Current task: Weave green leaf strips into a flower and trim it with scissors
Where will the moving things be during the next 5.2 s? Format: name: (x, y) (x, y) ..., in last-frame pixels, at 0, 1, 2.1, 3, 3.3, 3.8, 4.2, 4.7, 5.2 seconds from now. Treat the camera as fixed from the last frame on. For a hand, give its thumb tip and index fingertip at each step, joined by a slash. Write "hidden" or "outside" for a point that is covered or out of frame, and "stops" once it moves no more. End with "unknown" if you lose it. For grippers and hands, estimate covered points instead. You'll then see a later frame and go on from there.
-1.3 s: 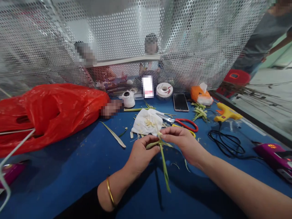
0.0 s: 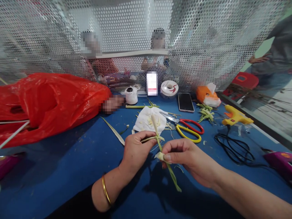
woven green leaf flower: (158, 141) (159, 139) (164, 144) (163, 145) (170, 157) (170, 168) (169, 148) (170, 153) (170, 156)
left hand: (158, 139)/(158, 135) (160, 140)/(160, 134) (167, 146)/(167, 140) (165, 148)/(167, 144) (169, 159)/(166, 146) (174, 169)/(167, 140) (174, 156)/(164, 132) (172, 149)/(176, 153) (173, 154)/(173, 159)
right hand: (162, 158)/(164, 159) (165, 156)/(169, 157) (175, 148)/(173, 148) (179, 146)/(179, 148) (179, 156)/(181, 159) (169, 170)/(172, 171) (170, 145)/(170, 145) (170, 145)/(170, 145) (172, 140)/(173, 141)

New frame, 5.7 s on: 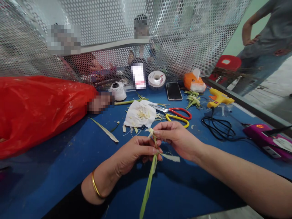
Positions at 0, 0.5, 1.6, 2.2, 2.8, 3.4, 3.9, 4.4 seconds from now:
woven green leaf flower: (156, 148) (152, 134) (151, 134) (149, 133) (152, 134) stops
left hand: (161, 150)/(161, 151) (153, 133)/(154, 131) (153, 135)/(156, 133) (151, 133)/(154, 131) (157, 138)/(158, 135) (157, 136)/(158, 136) (155, 134)/(152, 134) (153, 134)/(150, 133)
right hand: (153, 132)/(155, 135) (161, 125)/(161, 127) (155, 133)/(155, 137) (153, 137)/(149, 133) (152, 134)/(157, 135) (152, 133)/(155, 134) (151, 135)/(155, 138) (151, 134)/(154, 137)

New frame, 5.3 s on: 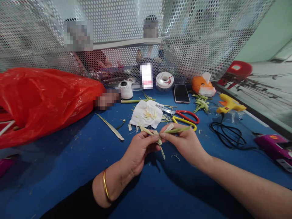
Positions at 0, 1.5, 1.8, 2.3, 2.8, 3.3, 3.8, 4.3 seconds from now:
woven green leaf flower: (158, 135) (128, 124) (130, 125) (132, 126) (134, 131) (130, 130) (128, 129) (112, 118)
white thread spool: (126, 90) (126, 90) (126, 90) (126, 90) (126, 90) (126, 90) (124, 93) (123, 66)
left hand: (161, 135)/(161, 136) (128, 122)/(129, 123) (129, 123)/(130, 124) (132, 125)/(132, 125) (134, 127)/(135, 131) (131, 127)/(132, 131) (129, 126)/(131, 130) (112, 116)/(115, 119)
right hand: (160, 133)/(163, 137) (170, 128)/(171, 130) (175, 121)/(179, 125) (177, 119)/(176, 118) (169, 123)/(163, 119) (137, 99)/(134, 92) (119, 90)/(119, 86) (123, 70)/(120, 53)

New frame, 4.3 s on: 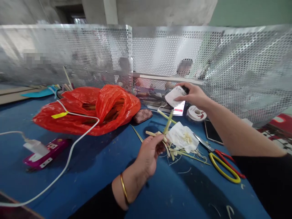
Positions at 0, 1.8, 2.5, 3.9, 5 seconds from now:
woven green leaf flower: (163, 137) (143, 125) (144, 127) (146, 128) (183, 147)
white thread spool: (176, 96) (158, 114) (159, 119) stops
red and yellow scissors: (215, 156) hidden (215, 154) (174, 141) (244, 175)
left hand: (165, 135)/(165, 138) (142, 123)/(142, 124) (143, 125)/(144, 125) (145, 126)/(146, 127) (182, 144)/(186, 148)
right hand: (174, 99)/(175, 86) (161, 120)/(158, 108) (222, 160)/(216, 154) (171, 131)/(167, 140) (220, 165)/(211, 157)

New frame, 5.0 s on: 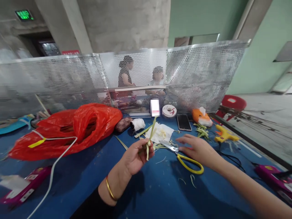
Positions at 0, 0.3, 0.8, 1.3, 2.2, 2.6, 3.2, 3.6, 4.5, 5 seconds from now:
woven green leaf flower: (149, 142) (159, 152) (159, 150) (161, 156) (158, 147) (156, 148) (159, 150) (159, 151) (162, 156) (157, 149)
piece of white thread: hidden (164, 159) (166, 155) (164, 156) (161, 158) (163, 154) (164, 154) (164, 155) (166, 148) (159, 156)
left hand: (149, 140)/(150, 143) (158, 149)/(160, 151) (161, 149)/(160, 151) (164, 156)/(163, 158) (160, 147)/(160, 150) (157, 146)/(157, 148) (159, 149)/(159, 151) (159, 150)/(159, 152) (164, 154)/(164, 157) (159, 150)/(159, 151)
right hand: (179, 148)/(174, 144) (164, 152)/(162, 154) (166, 149)/(169, 153) (173, 151)/(172, 155) (167, 157)/(166, 160) (168, 152)/(169, 158) (168, 148)/(168, 151) (170, 145)/(171, 149) (171, 143)/(173, 144) (165, 163)/(164, 167)

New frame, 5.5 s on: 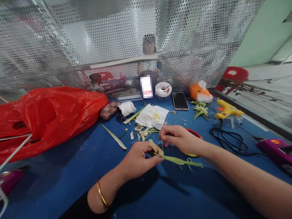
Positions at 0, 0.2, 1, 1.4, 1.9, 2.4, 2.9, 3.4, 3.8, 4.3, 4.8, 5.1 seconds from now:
woven green leaf flower: (162, 156) (156, 145) (147, 137) (148, 138) (158, 151) (147, 136) (149, 139) (148, 141) (155, 151) (156, 146) (148, 140) (151, 140)
piece of white thread: (162, 146) hidden hidden hidden (160, 143) (152, 143) hidden hidden hidden hidden (152, 147) hidden
left hand: (161, 156)/(164, 159) (157, 146)/(159, 149) (149, 139)/(151, 140) (149, 140)/(152, 139) (161, 152)/(161, 154) (151, 139)/(149, 137) (153, 141)/(153, 141) (150, 143)/(152, 142) (158, 156)/(158, 154) (160, 149)/(160, 145) (152, 138)/(151, 141) (155, 139)/(155, 144)
right hand: (161, 138)/(162, 142) (157, 142)/(159, 145) (155, 154)/(154, 159) (157, 156)/(152, 164) (162, 134)/(163, 140) (156, 146)/(159, 152) (157, 144)/(156, 152) (154, 152)/(152, 157) (162, 145)/(157, 150) (158, 144)/(160, 147) (156, 148)/(158, 153) (156, 144)/(156, 150)

